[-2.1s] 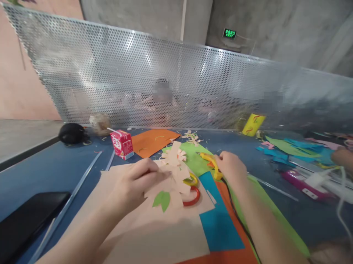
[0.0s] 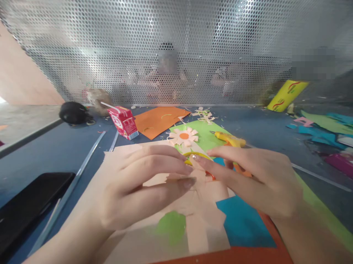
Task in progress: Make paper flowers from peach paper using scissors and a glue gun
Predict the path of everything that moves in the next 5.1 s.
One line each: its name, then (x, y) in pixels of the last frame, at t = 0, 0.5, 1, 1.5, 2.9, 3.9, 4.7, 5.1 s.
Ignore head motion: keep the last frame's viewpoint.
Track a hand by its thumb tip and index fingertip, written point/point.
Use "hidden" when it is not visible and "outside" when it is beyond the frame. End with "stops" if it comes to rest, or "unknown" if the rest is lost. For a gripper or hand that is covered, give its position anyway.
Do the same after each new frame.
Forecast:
left hand: (186, 183)/(199, 186) (182, 189)/(187, 197) (186, 186)/(194, 192) (189, 188)/(200, 190) (186, 191)/(189, 208) (186, 197)/(188, 205) (185, 194)/(195, 204) (181, 196)/(192, 206)
right hand: (206, 167)/(208, 158) (208, 169)/(208, 160) (225, 136)/(208, 135) (205, 168)/(194, 159) (204, 169)/(196, 158) (200, 172)/(196, 164) (205, 172)/(198, 162) (210, 174)/(200, 162)

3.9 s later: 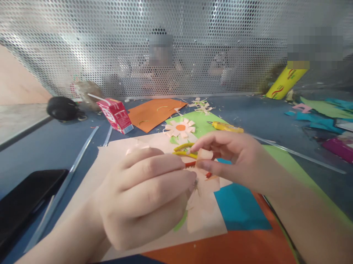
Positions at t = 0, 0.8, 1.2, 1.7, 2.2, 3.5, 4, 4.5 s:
peach paper flower with green centre and leaves: (197, 188) (198, 189) (199, 188) (198, 187) (199, 189) (140, 118) (154, 126) (170, 139)
left hand: (182, 189)/(184, 197) (181, 186)/(191, 196) (176, 189)/(188, 198) (180, 187)/(192, 196) (182, 186)/(194, 192) (155, 125)/(147, 128) (161, 134)/(158, 133) (178, 147)/(173, 148)
right hand: (196, 163)/(192, 154) (202, 162)/(194, 153) (207, 165)/(196, 152) (206, 166)/(195, 152) (201, 165)/(195, 159) (205, 133)/(204, 130) (198, 142)/(197, 137) (187, 150)/(186, 150)

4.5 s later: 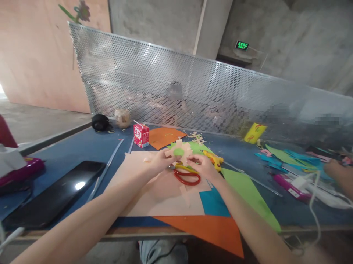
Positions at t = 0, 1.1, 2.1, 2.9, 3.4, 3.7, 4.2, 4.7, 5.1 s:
peach paper flower with green centre and leaves: (179, 153) (178, 151) (180, 154) (181, 155) (164, 141) (167, 143) stops
left hand: (184, 156)/(180, 158) (182, 157)/(178, 153) (184, 161)/(181, 157) (185, 162)/(181, 159) (172, 145)/(167, 147) (174, 148)/(169, 148) stops
right hand: (187, 161)/(186, 162) (188, 162)/(186, 157) (188, 161)/(186, 162) (188, 161)/(190, 163) (195, 154)/(194, 158) (194, 155)/(195, 159) (197, 153)/(192, 156) (195, 157)/(194, 158) (193, 159)/(195, 154)

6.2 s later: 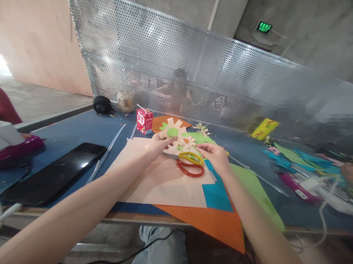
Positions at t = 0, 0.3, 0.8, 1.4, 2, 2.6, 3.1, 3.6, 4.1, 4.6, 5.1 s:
right hand: (197, 149)/(196, 147) (200, 147)/(197, 146) (203, 143)/(203, 148) (235, 167)/(243, 183) (239, 204)/(227, 193) (197, 174)/(195, 177) (204, 166)/(202, 170) (195, 182)/(188, 179) (197, 157)/(191, 159) (200, 162)/(208, 177) (277, 178)/(266, 192)

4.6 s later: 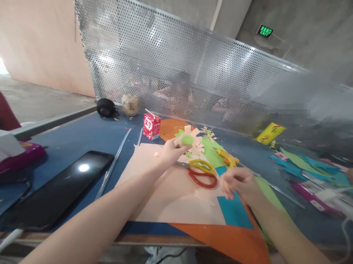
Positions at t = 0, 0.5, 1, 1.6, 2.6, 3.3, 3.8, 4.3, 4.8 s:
peach paper flower with green centre and leaves: (188, 140) (187, 141) (188, 142) (190, 144) (190, 144) (191, 145) (192, 146) (192, 148) (182, 143)
left hand: (192, 147)/(186, 147) (193, 147)/(185, 148) (192, 148)/(187, 149) (194, 150)/(189, 150) (194, 150)/(190, 149) (195, 151)/(190, 151) (195, 152)/(190, 152) (194, 154)/(189, 153) (188, 146)/(182, 142)
right hand: (219, 175)/(229, 192) (331, 206)/(312, 219) (219, 221)/(206, 220) (223, 245)/(202, 236) unknown

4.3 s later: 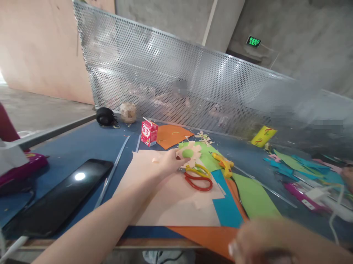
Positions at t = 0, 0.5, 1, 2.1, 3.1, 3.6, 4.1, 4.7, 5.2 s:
peach paper flower with green centre and leaves: (188, 153) (178, 149) (186, 151) (190, 157) (194, 158) (194, 157) (210, 152) (215, 149) (215, 149)
left hand: (190, 159)/(185, 158) (184, 152)/(178, 148) (189, 158)/(185, 151) (191, 154)/(184, 155) (190, 151)/(189, 156) (189, 151)/(187, 157) (191, 153)/(190, 157) (178, 160)/(177, 161) (185, 166)/(185, 169)
right hand: (234, 225)/(222, 216) (200, 159)/(198, 160) (198, 165)/(197, 166) (198, 163)/(198, 170) (199, 164)/(196, 165) (201, 161)/(196, 161) (214, 150)/(214, 152) (220, 147)/(221, 149) (219, 149)/(222, 151)

